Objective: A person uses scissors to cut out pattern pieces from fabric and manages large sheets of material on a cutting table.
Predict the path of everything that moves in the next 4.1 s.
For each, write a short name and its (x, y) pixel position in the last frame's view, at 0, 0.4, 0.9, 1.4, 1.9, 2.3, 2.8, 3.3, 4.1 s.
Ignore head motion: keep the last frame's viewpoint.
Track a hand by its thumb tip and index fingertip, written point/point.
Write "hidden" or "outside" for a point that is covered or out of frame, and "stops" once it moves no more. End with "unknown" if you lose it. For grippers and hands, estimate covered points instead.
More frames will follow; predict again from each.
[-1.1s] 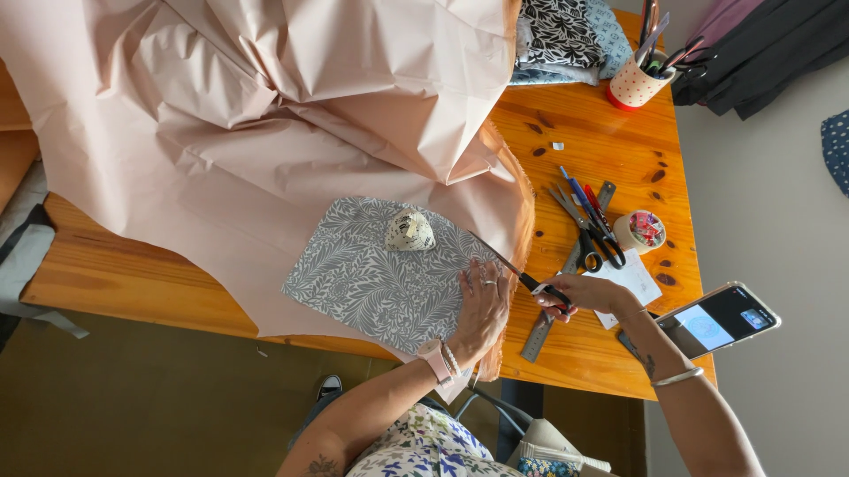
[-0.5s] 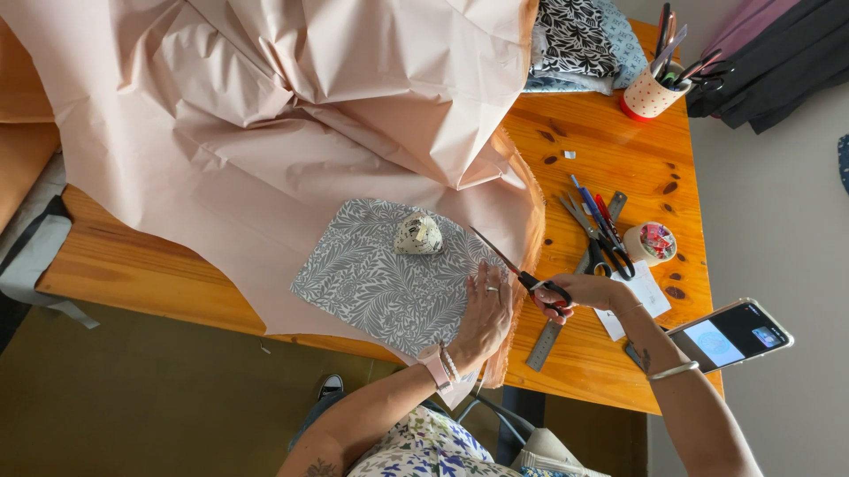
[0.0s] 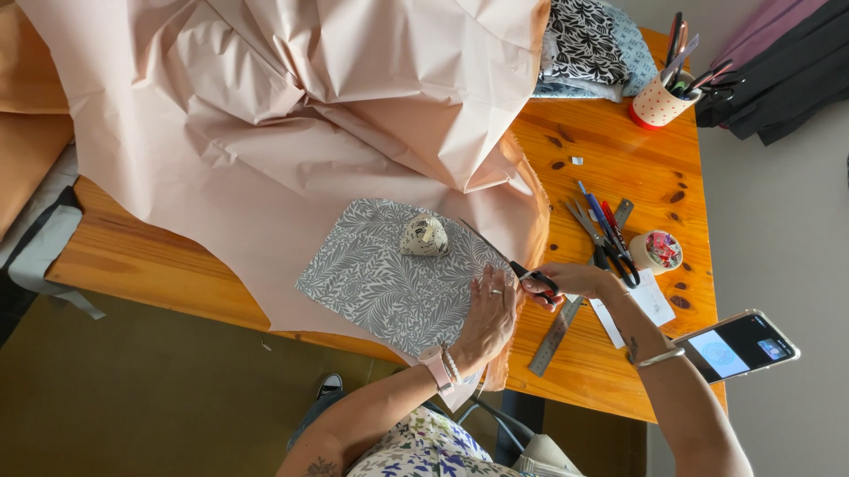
black-handled fabric scissors: (519, 270) (518, 269) (517, 266) (503, 252) (500, 246) (502, 241) (496, 229) (485, 225) (470, 218)
left hand: (507, 302)/(506, 292) (506, 304)/(505, 294) (505, 306)/(505, 294) (499, 309)/(505, 291) (509, 305)/(507, 293) (458, 251)/(448, 237) (400, 240)/(405, 219) stops
right hand: (520, 289)/(531, 300) (518, 287)/(528, 297) (519, 289)/(532, 294) (508, 271)/(520, 281) (505, 265)/(519, 273) (510, 260)/(522, 264) (508, 247)/(521, 250) (496, 242)/(509, 246) (480, 234)/(494, 237)

